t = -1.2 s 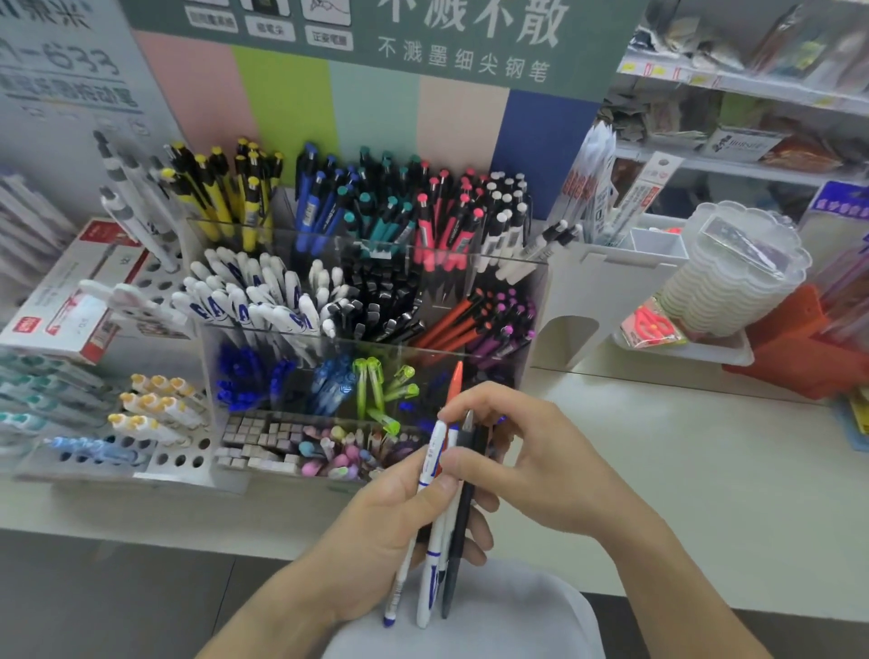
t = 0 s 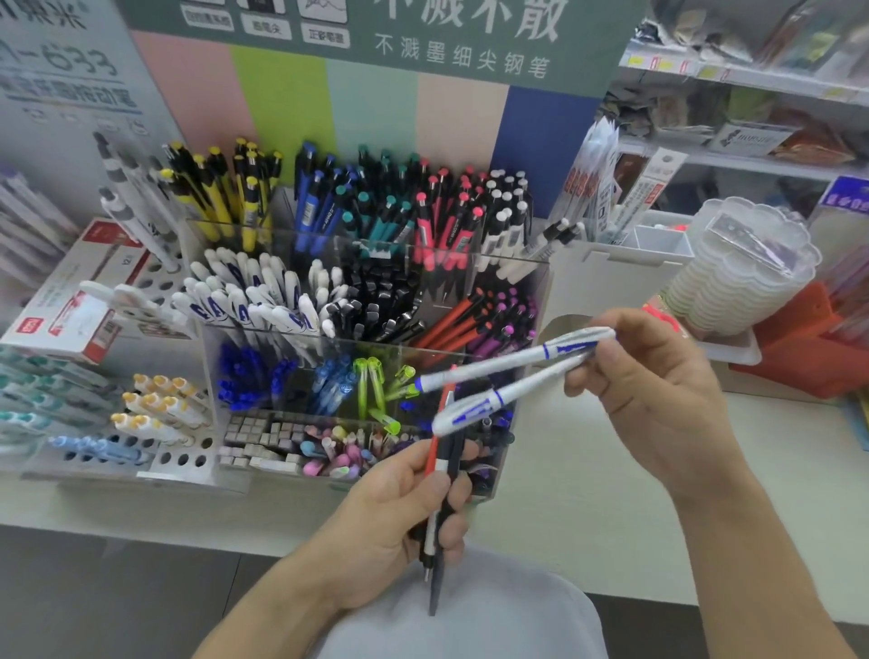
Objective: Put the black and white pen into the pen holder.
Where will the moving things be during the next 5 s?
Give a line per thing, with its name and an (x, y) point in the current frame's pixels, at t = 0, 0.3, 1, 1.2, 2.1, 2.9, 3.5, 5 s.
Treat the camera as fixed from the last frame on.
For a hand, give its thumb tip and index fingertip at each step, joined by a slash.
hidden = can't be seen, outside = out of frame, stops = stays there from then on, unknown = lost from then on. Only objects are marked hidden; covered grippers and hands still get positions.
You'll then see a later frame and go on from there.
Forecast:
slim white pen with blue trim: (513, 360) (496, 408) (419, 423) (424, 464) (356, 357) hidden hidden hidden
white pen with blue clip: (513, 393) (490, 433) (557, 387) (582, 413) (363, 362) hidden hidden hidden
black and white pen: (437, 500) (366, 412) (295, 390) (320, 417) (223, 390) (268, 393) (442, 309) hidden
red pen: (437, 442) (373, 386) (285, 383) (313, 401) (207, 367) (239, 367) (306, 308) (474, 323)
slim black pen: (443, 523) (376, 486) (291, 458) (322, 451) (250, 434) (245, 456) (334, 417) (398, 403)
left hand: (458, 475)/(477, 456) (403, 427)/(427, 438) (334, 413)/(338, 428) (356, 441)/(360, 443) (281, 382)/(289, 374) (267, 373)/(307, 351) (345, 342)/(387, 342) (411, 358)/(452, 393)
right hand: (608, 352)/(588, 332) (582, 406)/(559, 385) (654, 335)/(639, 325) (598, 347)/(611, 337) (386, 327)/(381, 343) (295, 279)/(306, 274) (481, 318)/(482, 310) (473, 325)/(470, 300)

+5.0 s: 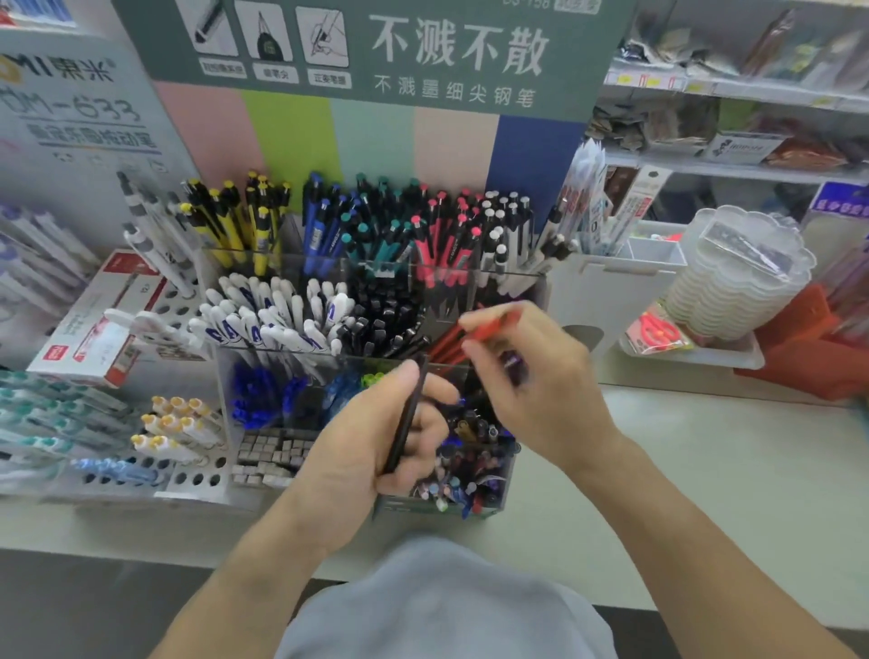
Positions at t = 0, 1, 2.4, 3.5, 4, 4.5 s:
left hand: (416, 371)/(456, 403) (381, 330)/(380, 298) (358, 325)/(327, 287) (385, 239)/(379, 185) (415, 251)/(420, 192) (390, 252)/(384, 196)
right hand: (474, 338)/(470, 314) (465, 316)/(465, 286) (466, 301)/(485, 298) (486, 213)/(532, 178) (516, 226)/(527, 189) (512, 235)/(533, 170)

